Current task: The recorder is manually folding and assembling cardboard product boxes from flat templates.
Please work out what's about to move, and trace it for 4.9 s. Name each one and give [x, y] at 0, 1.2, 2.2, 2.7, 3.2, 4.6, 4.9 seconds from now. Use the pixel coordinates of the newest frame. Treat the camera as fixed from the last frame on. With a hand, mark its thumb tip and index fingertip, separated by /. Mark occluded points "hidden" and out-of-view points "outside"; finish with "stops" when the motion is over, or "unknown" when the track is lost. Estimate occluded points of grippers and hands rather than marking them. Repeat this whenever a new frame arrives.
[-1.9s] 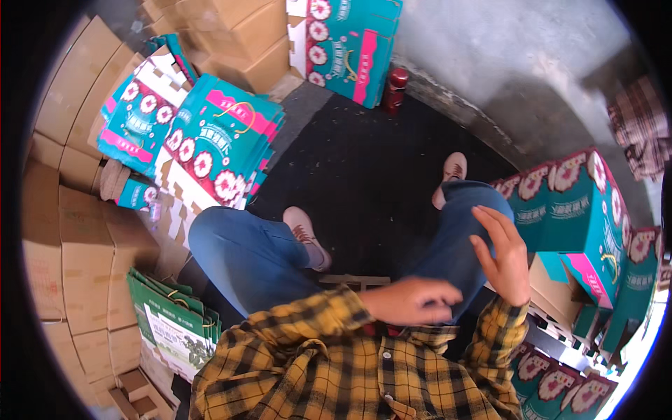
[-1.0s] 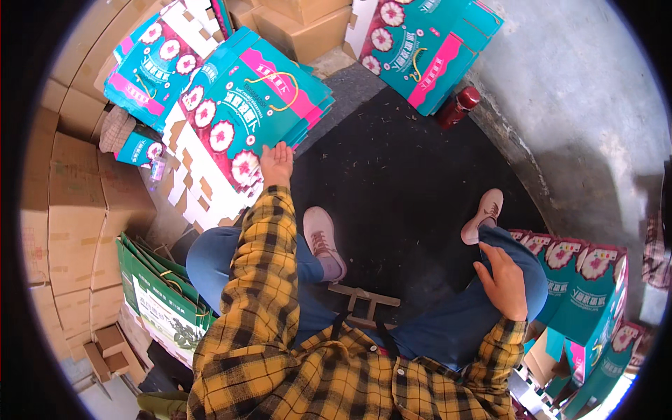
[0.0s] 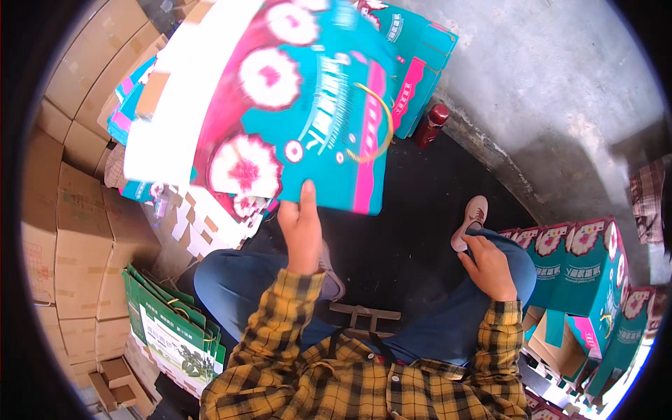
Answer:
teal and pink cardboard gift box: [275, 105] [483, 197] [505, 217] [490, 205] [483, 214] [453, 226] [455, 224]
left hand: [302, 178]/[300, 167] [414, 208]/[404, 156] [396, 252]/[415, 217] [377, 247]/[404, 221] [400, 269]/[416, 230] [374, 257]/[372, 239] [383, 244]/[378, 219]
right hand: [464, 253]/[468, 234] [493, 187]/[482, 195] [491, 158]/[504, 150] [474, 164]/[485, 141] [474, 149]/[491, 135] [480, 190]/[478, 193] [451, 213]/[456, 185]

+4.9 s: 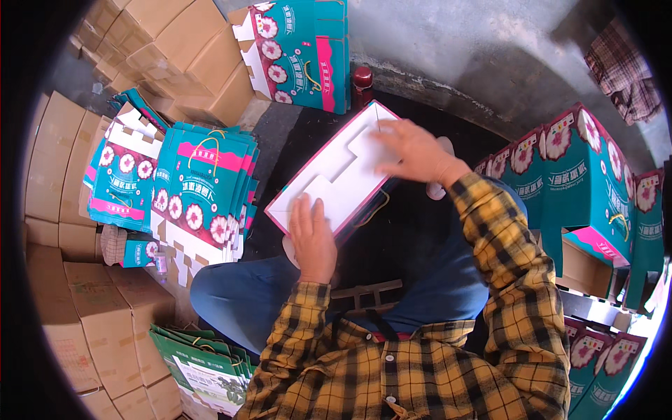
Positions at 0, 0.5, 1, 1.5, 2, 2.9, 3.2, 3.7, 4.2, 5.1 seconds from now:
teal and pink cardboard gift box: [340, 174] [345, 176] [346, 182] [363, 202] [355, 172] [357, 196] [360, 199] [362, 197] [363, 202] [362, 203]
left hand: [329, 219]/[312, 198] [348, 226]/[329, 204] [261, 205]/[277, 202] [286, 215]/[299, 206] [271, 217]/[291, 208] [324, 223]/[313, 217] [327, 223]/[314, 219] [325, 223]/[316, 220] [305, 226]/[302, 220] [334, 229]/[314, 212]
right hand: [383, 164]/[376, 135] [383, 193]/[368, 162] [402, 111]/[403, 117] [410, 119]/[398, 132] [424, 134]/[416, 141] [394, 182]/[405, 169] [417, 169]/[420, 165] [405, 128]/[417, 147] [410, 166]/[410, 137] [409, 187]/[413, 177]

